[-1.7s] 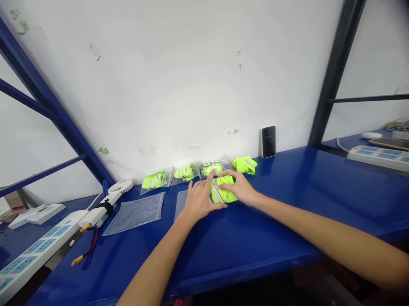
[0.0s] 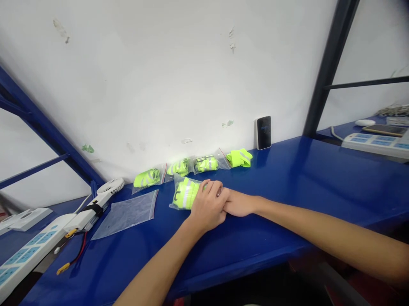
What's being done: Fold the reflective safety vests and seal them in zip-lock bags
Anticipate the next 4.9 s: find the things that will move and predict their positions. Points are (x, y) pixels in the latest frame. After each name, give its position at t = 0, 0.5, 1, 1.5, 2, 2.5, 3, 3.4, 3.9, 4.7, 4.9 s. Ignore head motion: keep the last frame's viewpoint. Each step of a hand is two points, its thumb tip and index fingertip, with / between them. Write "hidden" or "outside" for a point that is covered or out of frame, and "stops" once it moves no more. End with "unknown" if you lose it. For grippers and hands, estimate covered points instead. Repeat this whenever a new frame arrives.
rolled yellow reflective vest: (189, 194) (193, 194) (188, 208) (236, 208) (235, 209) (228, 203) (206, 201) (212, 215) (211, 219) stops
clear zip-lock bag: (192, 195) (197, 191) (191, 204) (235, 206) (231, 207) (226, 202) (205, 200) (211, 211) (210, 216) stops
left hand: (221, 204)/(230, 196) (222, 202)/(215, 172) (201, 184)/(198, 186) (213, 184)/(217, 192) (198, 179)/(198, 186) (199, 180)/(198, 186) (198, 182)/(194, 172) (204, 182)/(205, 185) (203, 180)/(205, 190) (208, 185)/(211, 187) (210, 186)/(212, 187)
right hand: (218, 203)/(211, 209) (213, 195)/(206, 196) (213, 192)/(206, 183) (220, 170)/(223, 170) (214, 174)/(218, 175) (217, 175)/(218, 169) (217, 175)/(213, 175) (216, 182)/(216, 187) (211, 185)/(212, 190) stops

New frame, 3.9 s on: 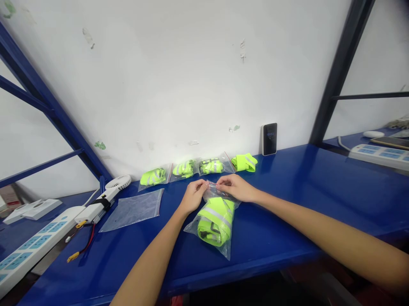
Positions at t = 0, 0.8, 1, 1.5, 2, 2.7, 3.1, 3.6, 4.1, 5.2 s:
left hand: (209, 182)/(210, 191) (214, 187)/(216, 190) (216, 189)/(217, 189) (215, 190)/(216, 191) (216, 191)/(218, 191) (215, 189)/(216, 189) (215, 186)/(216, 189) (212, 184)/(213, 188) (214, 186)/(214, 191) (216, 187)/(216, 191)

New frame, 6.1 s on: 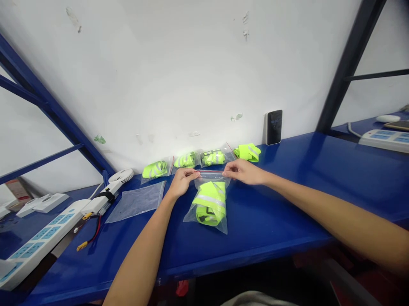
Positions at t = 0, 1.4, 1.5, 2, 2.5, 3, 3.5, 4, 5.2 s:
rolled yellow reflective vest: (210, 203) (200, 198) (193, 183) (165, 191) (145, 189) stops
clear zip-lock bag: (210, 200) (200, 196) (194, 183) (167, 191) (147, 189) stops
clear zip-lock bag: (139, 201) (134, 203) (138, 222) (198, 229) (180, 199) (205, 208) (174, 193) (167, 200) (167, 200)
yellow reflective strap vest: (247, 152) (247, 152) (247, 152) (247, 152) (247, 152) (242, 181) (221, 189) (225, 202) (228, 210)
left hand: (201, 173)/(202, 179) (163, 200)/(166, 191) (166, 220)/(169, 204) (237, 256)/(234, 216) (188, 183)/(196, 185) (229, 206)/(229, 198) (197, 184)/(196, 182) (218, 208)/(221, 191) (214, 194)/(215, 169)
right hand: (223, 175)/(228, 180) (216, 199)/(197, 194) (209, 190)/(194, 180) (172, 196)/(160, 177) (249, 155)/(245, 147) (248, 190)/(239, 175) (225, 177)/(217, 181) (233, 201)/(216, 185) (228, 171)/(224, 172)

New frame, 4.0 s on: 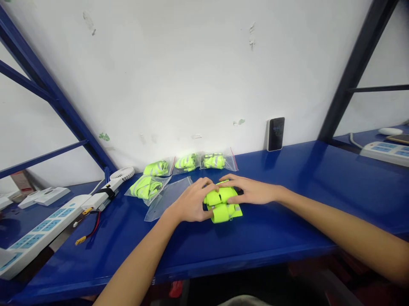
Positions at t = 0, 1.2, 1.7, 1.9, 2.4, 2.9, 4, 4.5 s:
yellow reflective strap vest: (223, 205) (226, 213) (228, 218) (225, 223) (226, 232) (231, 230) (234, 230) (221, 224)
left hand: (216, 210)/(220, 194) (213, 196)/(215, 172) (216, 189)/(214, 179) (207, 176)/(208, 177) (207, 172)/(216, 179) (208, 181)/(197, 160) (220, 196)/(220, 171) (206, 172)/(199, 161)
right hand: (231, 204)/(215, 187) (228, 174)/(223, 175) (225, 181)/(218, 178) (221, 197)/(217, 180) (230, 190)/(219, 181) (224, 181)/(219, 182) (227, 174)/(222, 171) (220, 192)/(216, 175)

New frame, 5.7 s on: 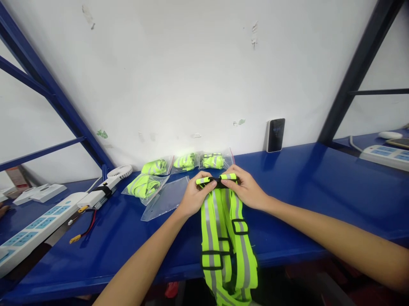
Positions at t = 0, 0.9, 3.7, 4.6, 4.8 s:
yellow reflective strap vest: (224, 228) (202, 205) (193, 215) (185, 212) (192, 215)
left hand: (217, 181)/(215, 180) (159, 138)/(163, 135) (140, 145)/(149, 144) (122, 146)/(133, 146) (141, 146)/(148, 145)
right hand: (223, 180)/(221, 182) (220, 202)/(216, 200) (228, 188)/(230, 185) (227, 171)/(230, 180) (228, 172)/(230, 178)

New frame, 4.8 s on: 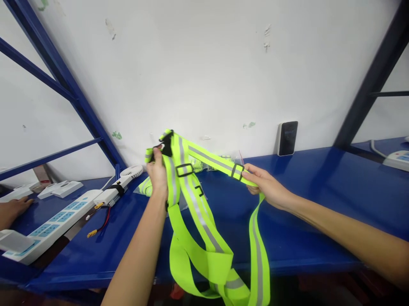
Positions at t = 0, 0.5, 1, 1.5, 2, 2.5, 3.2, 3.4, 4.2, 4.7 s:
yellow reflective strap vest: (203, 217) (228, 227) (242, 241) (246, 241) (246, 231) (247, 226) (249, 224) (246, 227) (249, 224) (239, 220)
left hand: (155, 147)/(161, 147) (203, 161)/(202, 159) (222, 189)/(238, 171) (230, 192)/(230, 174) (230, 176)/(225, 163) (232, 160)/(214, 148) (228, 166)/(228, 160) (219, 162)/(217, 160) (242, 157)/(234, 138) (215, 172)/(216, 126)
right hand: (240, 175)/(242, 181) (238, 180)/(242, 180) (236, 179)/(239, 188) (242, 180)/(249, 189) (244, 160)/(232, 162) (231, 166)/(222, 153) (238, 151)/(234, 149) (241, 152)/(224, 158) (243, 160)/(236, 166) (241, 150)/(241, 155)

